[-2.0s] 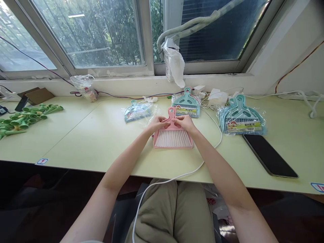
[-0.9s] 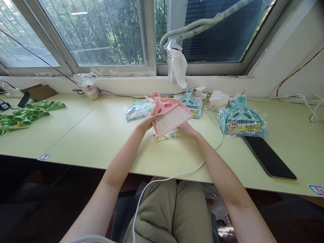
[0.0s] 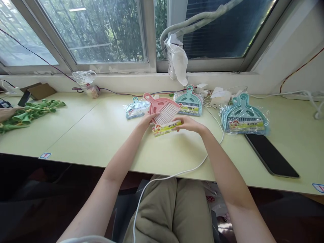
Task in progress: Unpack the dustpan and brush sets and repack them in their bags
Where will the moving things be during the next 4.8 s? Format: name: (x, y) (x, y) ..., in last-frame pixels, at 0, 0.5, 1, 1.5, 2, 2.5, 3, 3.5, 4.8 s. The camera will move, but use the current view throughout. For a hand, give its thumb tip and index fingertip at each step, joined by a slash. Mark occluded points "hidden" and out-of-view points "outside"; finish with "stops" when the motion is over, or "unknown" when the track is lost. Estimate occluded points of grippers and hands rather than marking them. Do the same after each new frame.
pink dustpan and brush set: (163, 112) (168, 113) (169, 113) (166, 107) (168, 109) (169, 109) (170, 108) (170, 108) (171, 112)
yellow-green paper label: (168, 128) (174, 121) (174, 120) (172, 112) (174, 113) (174, 113) (176, 113) stops
left hand: (160, 114)/(158, 110) (167, 116)/(166, 109) (168, 120)/(167, 110) (166, 115)/(164, 105) (168, 116)/(165, 108) (168, 118)/(167, 107) (160, 107)/(163, 107) (141, 115)/(147, 112) (147, 108)/(148, 109)
right hand: (174, 130)/(172, 125) (180, 120)/(178, 114) (180, 116)/(181, 108) (172, 116)/(174, 112) (174, 116)/(177, 112) (175, 115)/(176, 112) (175, 113)/(177, 112) (176, 113)/(178, 112) (177, 115)/(178, 112)

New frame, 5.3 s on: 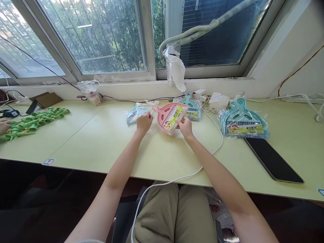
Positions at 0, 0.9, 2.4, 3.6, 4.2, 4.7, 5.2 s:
pink dustpan and brush set: (170, 117) (173, 121) (169, 116) (174, 110) (176, 111) (176, 111) (179, 111)
yellow-green paper label: (175, 118) (180, 120) (174, 118) (176, 115) (179, 116) (180, 117) (182, 118)
clear plastic bag: (146, 113) (145, 120) (159, 117) (172, 111) (175, 111) (176, 111) (180, 110)
left hand: (150, 115)/(150, 118) (146, 115)/(147, 118) (159, 115)/(158, 118) (167, 116)/(167, 114) (174, 122)/(169, 115) stops
right hand: (175, 120)/(176, 117) (183, 121)/(181, 118) (173, 119)/(175, 116) (178, 116)/(180, 115) (181, 117)/(182, 115) (181, 119)/(183, 118) (192, 114)/(191, 117)

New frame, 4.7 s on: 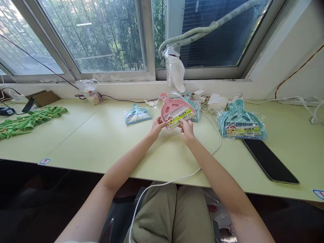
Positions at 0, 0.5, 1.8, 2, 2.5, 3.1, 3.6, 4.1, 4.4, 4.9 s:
clear plastic bag: (175, 111) (179, 111) (181, 106) (179, 109) (178, 111) stops
left hand: (169, 123)/(167, 118) (172, 124)/(169, 117) (176, 127)/(177, 121) (170, 119)/(169, 114) (173, 123)/(169, 115) (170, 120)/(167, 112) (169, 119)/(165, 110) (173, 122)/(173, 118) (169, 118)/(174, 119) (170, 121)/(172, 117)
right hand: (180, 120)/(182, 119) (191, 114)/(190, 117) (189, 109)/(190, 107) (186, 111)/(187, 110) (185, 112)/(186, 111) (179, 117)/(183, 112) (179, 116)/(181, 110) (180, 116)/(182, 112) (181, 116)/(184, 112) (179, 117)/(183, 115)

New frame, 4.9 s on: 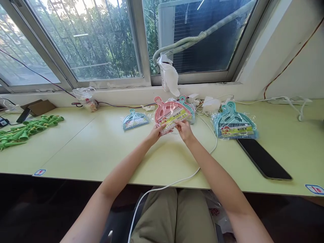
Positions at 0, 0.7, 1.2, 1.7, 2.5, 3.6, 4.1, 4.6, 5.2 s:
pink dustpan and brush set: (171, 114) (157, 114) (161, 118) (166, 121) (167, 118) (166, 121) (166, 115) (165, 116) (169, 114)
yellow-green paper label: (173, 119) (159, 116) (163, 121) (168, 124) (170, 121) (167, 125) (166, 122) (166, 122) (169, 121)
clear plastic bag: (172, 115) (160, 115) (163, 119) (167, 122) (168, 119) (166, 122) (166, 117) (166, 118) (169, 116)
left hand: (167, 124)/(169, 121) (154, 122)/(155, 118) (155, 125)/(157, 125) (161, 130)/(160, 130) (162, 130)/(162, 128) (162, 131)/(162, 128) (161, 131)/(162, 124) (161, 132)/(161, 125) (159, 120)/(159, 119)
right hand: (175, 121)/(179, 118) (181, 118)/(178, 115) (179, 118)/(178, 117) (182, 116)/(181, 117) (184, 115)/(183, 115) (177, 118)/(174, 120) (176, 117)/(174, 115) (175, 117)/(175, 111) (178, 118)/(178, 114)

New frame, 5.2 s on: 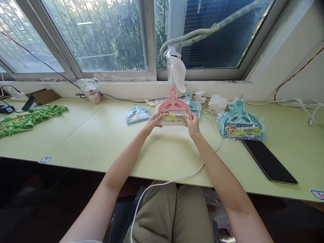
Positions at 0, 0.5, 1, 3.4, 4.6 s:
left hand: (164, 116)/(164, 115) (163, 113)/(162, 113) (166, 119)/(163, 112) (161, 117)/(159, 120) (162, 120)/(160, 116)
right hand: (183, 114)/(183, 111) (180, 115)/(182, 112) (182, 115)/(183, 111) (179, 119)/(180, 113) (182, 122)/(181, 118)

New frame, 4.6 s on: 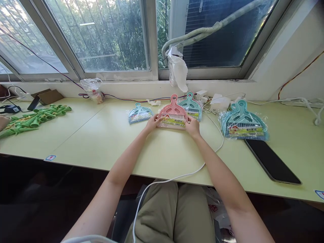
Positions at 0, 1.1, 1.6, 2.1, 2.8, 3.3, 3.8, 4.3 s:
pink dustpan and brush set: (173, 114) (168, 115) (145, 110) (140, 113) stops
yellow-green paper label: (172, 121) (167, 121) (146, 115) (142, 117) stops
clear plastic bag: (173, 117) (168, 117) (146, 112) (141, 115) stops
left hand: (163, 119)/(161, 115) (155, 119)/(155, 116) (134, 114)/(133, 113) (129, 117)/(129, 113) (145, 118)/(149, 116) (148, 121)/(154, 117) (149, 121)/(153, 115) (151, 121)/(154, 116)
right hand: (184, 121)/(182, 118) (176, 123)/(177, 118) (172, 131)/(170, 118) (172, 131)/(169, 122) (203, 119)/(204, 117) (200, 119)/(200, 118) (198, 120)/(199, 121) (201, 119)/(200, 118)

